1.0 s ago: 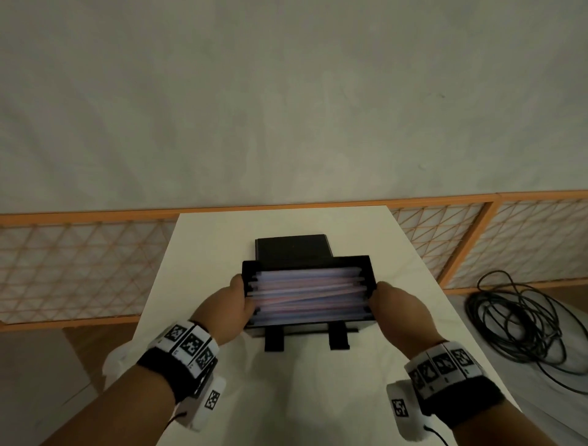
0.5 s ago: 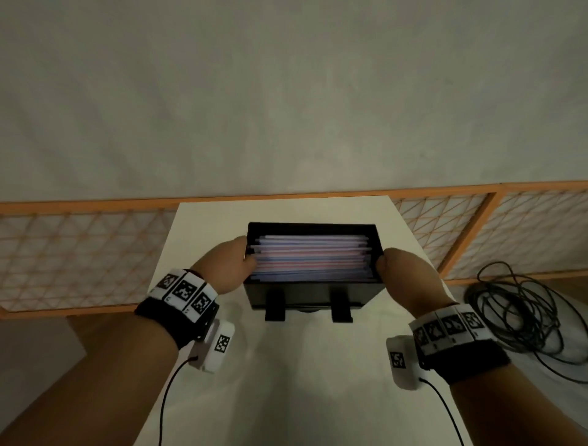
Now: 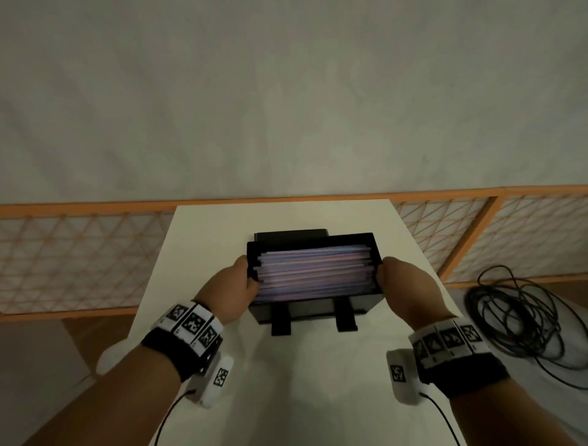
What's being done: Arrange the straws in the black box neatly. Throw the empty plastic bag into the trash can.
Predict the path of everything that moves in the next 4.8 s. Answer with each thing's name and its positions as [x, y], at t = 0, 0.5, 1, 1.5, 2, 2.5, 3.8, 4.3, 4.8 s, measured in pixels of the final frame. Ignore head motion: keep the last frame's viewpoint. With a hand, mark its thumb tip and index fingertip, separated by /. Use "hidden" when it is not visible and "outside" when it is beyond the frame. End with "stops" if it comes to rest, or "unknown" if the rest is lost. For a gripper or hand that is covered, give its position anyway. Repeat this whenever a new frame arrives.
black box of straws: [315, 278] [306, 274] [306, 278] [303, 276] [302, 274] [308, 270] [314, 259] stops
left hand: [251, 276]/[251, 269] [244, 281]/[244, 262] [245, 286]/[246, 278] [249, 261]/[247, 264] [252, 256]/[250, 257] [264, 246]/[263, 248] unknown
right hand: [384, 277]/[382, 281] [375, 267]/[375, 273] [367, 247]/[374, 258] [363, 254]/[366, 265] [360, 255]/[359, 258] [367, 257]/[364, 257] unknown

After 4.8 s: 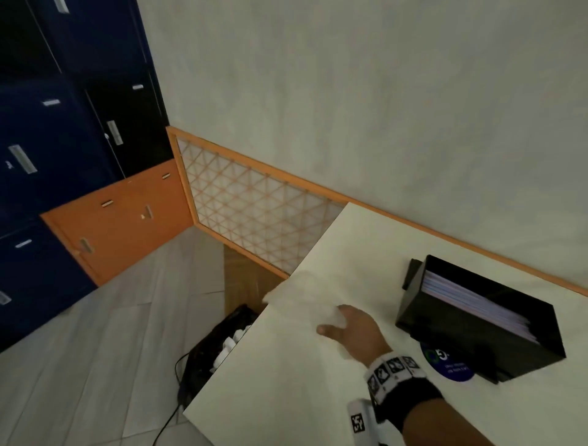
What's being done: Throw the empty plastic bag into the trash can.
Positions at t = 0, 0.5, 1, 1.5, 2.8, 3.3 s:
clear plastic bag: hidden hidden hidden [163, 289] [216, 332] [243, 328]

